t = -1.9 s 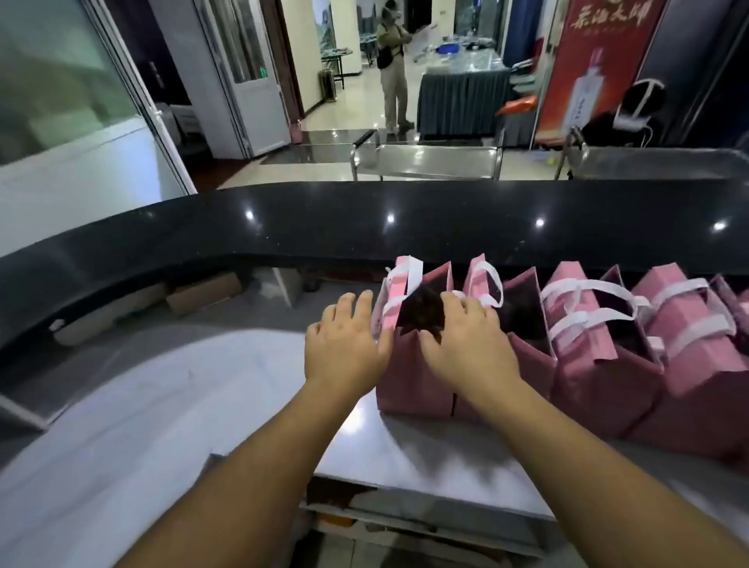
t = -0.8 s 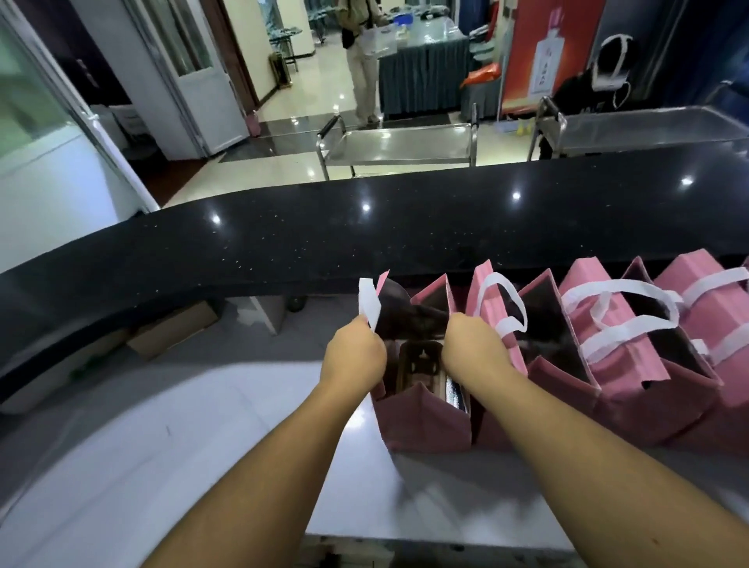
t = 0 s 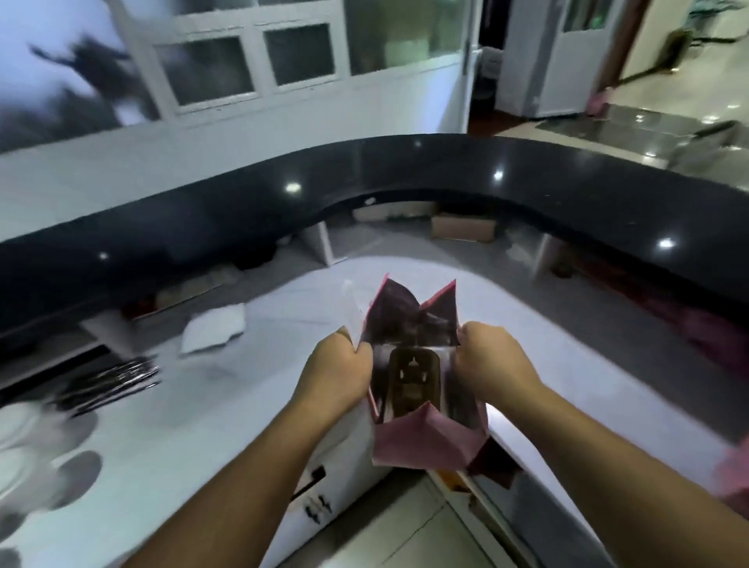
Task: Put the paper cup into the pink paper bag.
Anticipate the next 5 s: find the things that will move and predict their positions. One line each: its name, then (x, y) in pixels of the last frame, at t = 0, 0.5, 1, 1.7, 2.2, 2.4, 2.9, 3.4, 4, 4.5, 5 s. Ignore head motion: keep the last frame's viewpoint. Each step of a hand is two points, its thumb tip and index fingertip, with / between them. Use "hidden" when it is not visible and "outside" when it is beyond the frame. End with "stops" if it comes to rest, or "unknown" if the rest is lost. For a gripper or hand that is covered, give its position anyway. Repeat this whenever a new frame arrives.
pink paper bag with white handles: (424, 381) (175, 414) (109, 412) (114, 395) (115, 393) (115, 392) (110, 409) (119, 401) (112, 404) (116, 396) (114, 396)
white paper cup with white lid: (26, 429) (26, 429) (26, 429) (26, 429) (20, 431) (2, 410) (21, 302) (127, 370) (149, 392) (114, 385) (114, 385)
left hand: (361, 336)/(360, 355) (81, 412)/(98, 415) (6, 409)/(22, 420) outside/(6, 410) (16, 437)/(1, 411) (1, 421)/outside (10, 318)/(14, 261) (113, 384)/(123, 352) (135, 409)/(147, 375) (50, 323)/(63, 305) (8, 491)/(6, 446)
right hand: (463, 348)/(460, 349) (209, 361)/(213, 363) (138, 356)/(139, 360) (123, 349)/(129, 352) (126, 352)/(128, 351) (124, 352)/(130, 351) (117, 355)/(126, 352) (136, 350)/(136, 353) (137, 351)/(138, 352) (129, 348)/(135, 354) (121, 353)/(133, 355)

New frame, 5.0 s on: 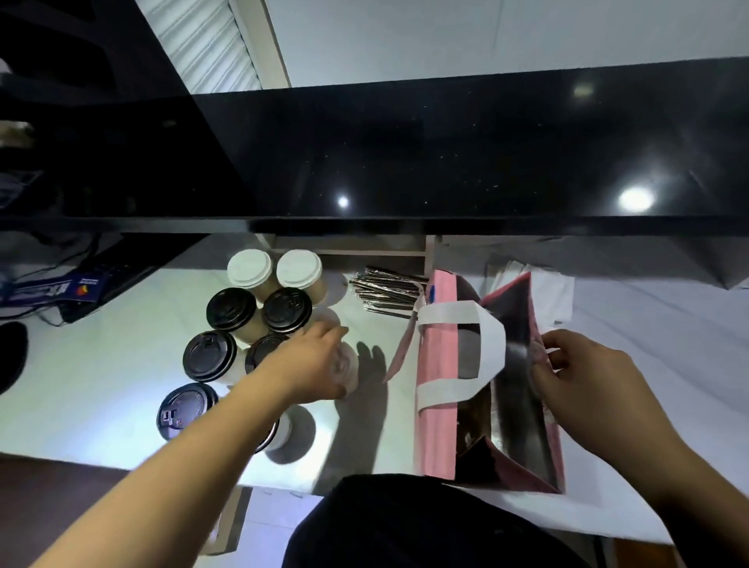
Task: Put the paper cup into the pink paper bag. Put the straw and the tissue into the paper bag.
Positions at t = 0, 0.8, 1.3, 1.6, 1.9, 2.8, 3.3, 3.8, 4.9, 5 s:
pink paper bag with white handles: (483, 384) (484, 389) (493, 390) (487, 382) (482, 385) (476, 382) (495, 382) (496, 367) stops
white paper cup with white lid: (337, 368) (505, 246) (498, 379) (488, 416) (481, 427) (480, 443) (473, 419) stops
black wrapped straws: hidden hidden hidden hidden hidden hidden hidden (406, 310) (397, 299) (375, 303)
left hand: (344, 392)/(344, 333) (499, 301)/(492, 177) (502, 415)/(518, 332) (471, 423)/(494, 388) (462, 416)/(497, 386) (470, 424)/(499, 410) (469, 255)/(464, 266) (387, 314)/(394, 315) (373, 327)/(371, 324) (366, 322)/(369, 314)
right hand: (529, 347)/(528, 347) (524, 343)/(524, 352) (548, 352)/(553, 376) (551, 353)/(551, 368) (554, 354)/(551, 369) (552, 353)/(549, 370) (565, 347)/(564, 371) (554, 357)/(554, 369) (552, 350)/(555, 364) (553, 348)/(554, 363)

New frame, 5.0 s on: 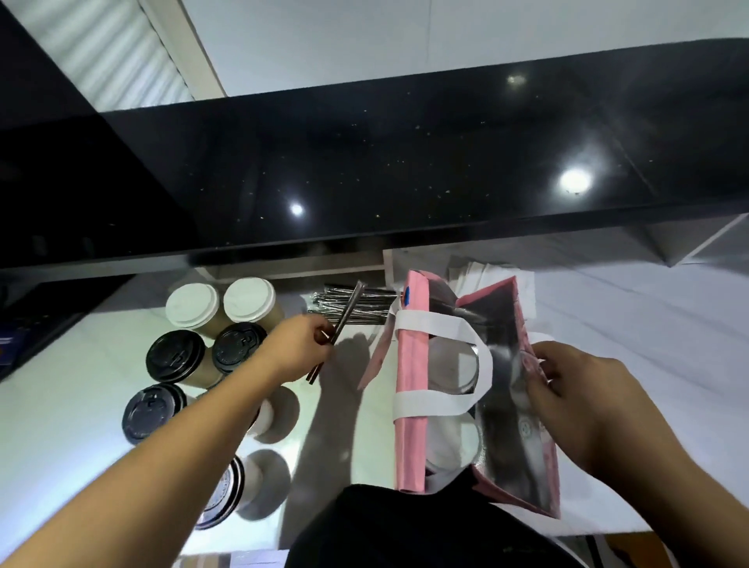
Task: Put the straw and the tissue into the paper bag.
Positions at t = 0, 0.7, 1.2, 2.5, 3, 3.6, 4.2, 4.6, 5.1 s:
pink paper bag with white handles: (470, 392) (475, 410) (492, 413) (536, 360) (537, 370) (529, 388) (532, 394) (526, 397) (545, 396)
black wrapped straws: (336, 331) (484, 389) (568, 426) stops
white tissue: (494, 279) (494, 279) (494, 279) (498, 295) (489, 281) (476, 238) (517, 370) (504, 371) (491, 377)
left hand: (329, 350)/(332, 340) (480, 387)/(470, 372) (513, 365)/(510, 367) (493, 288)/(480, 287) (481, 277)/(477, 275) (487, 242)/(512, 232) (486, 375)/(488, 384) (488, 364)/(482, 364) (584, 522)/(589, 476)
right hand: (526, 365)/(528, 379) (538, 362)/(541, 383) (555, 361)/(560, 389) (603, 359)/(588, 367) (602, 366)/(599, 380) (596, 356)/(587, 368) (611, 363)/(614, 390) (607, 365)/(609, 389) (583, 321)/(584, 306)

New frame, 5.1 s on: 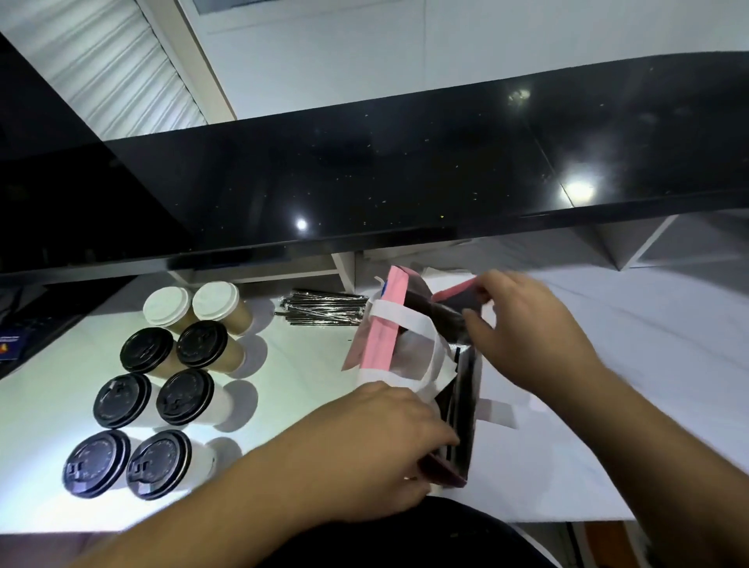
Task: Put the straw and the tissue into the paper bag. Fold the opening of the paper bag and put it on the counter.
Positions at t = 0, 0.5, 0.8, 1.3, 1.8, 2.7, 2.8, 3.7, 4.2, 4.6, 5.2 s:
pink paper bag with white handles: (421, 375) (402, 373) (366, 372) (343, 385) (340, 398) (351, 390) (349, 390) (353, 395) (354, 398) (354, 399) (346, 397)
left hand: (427, 478)/(450, 444) (337, 433)/(345, 436) (272, 390)/(282, 392) (255, 375)/(268, 372) (270, 412)/(285, 381) (283, 372)/(288, 353) (276, 374)/(286, 354) (321, 354)/(319, 351) (357, 352)/(359, 350) (365, 356)/(375, 343) (310, 370)/(300, 366)
right hand: (467, 311)/(468, 298) (451, 300)/(456, 316) (448, 328)/(462, 351) (417, 354)/(432, 381) (409, 398)/(392, 367) (428, 360)/(415, 332) (428, 364)/(411, 338) (389, 346)/(379, 338) (374, 354)/(375, 345) (400, 352)/(392, 338) (417, 349)/(416, 347)

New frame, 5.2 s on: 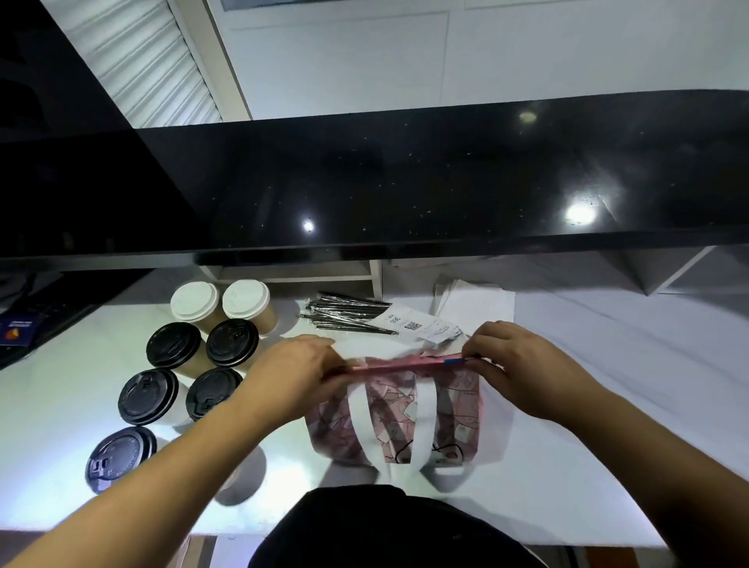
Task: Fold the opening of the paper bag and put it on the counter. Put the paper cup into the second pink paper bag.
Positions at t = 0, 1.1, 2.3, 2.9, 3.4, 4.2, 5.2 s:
pink paper bag with white handles: (396, 408) (397, 412) (303, 143) (277, 146) (255, 126) (268, 134) (268, 134)
left hand: (360, 378)/(348, 373) (346, 373)/(371, 361) (228, 151)/(230, 116) (207, 148)/(216, 126) (226, 170)/(227, 139) (672, 428)/(669, 359) unknown
right hand: (470, 363)/(468, 361) (448, 379)/(427, 367) outside/(266, 12) (225, 26)/(226, 31) (255, 103)/(280, 105) outside unknown

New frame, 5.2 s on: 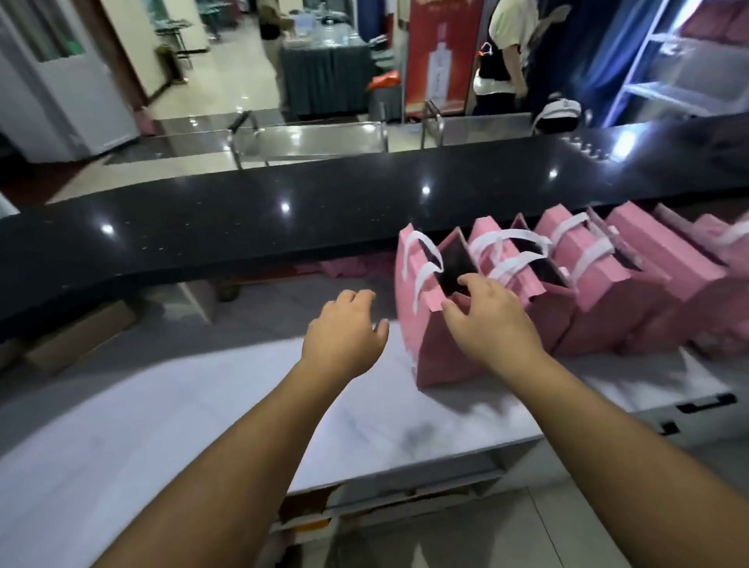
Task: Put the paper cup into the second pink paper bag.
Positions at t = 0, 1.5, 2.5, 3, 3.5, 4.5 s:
pink paper bag with white handles: (442, 310) (390, 326) outside hidden hidden hidden
left hand: (383, 316)/(370, 293) (314, 319)/(315, 324) unknown
right hand: (448, 302)/(460, 282) (402, 279)/(404, 282) outside unknown

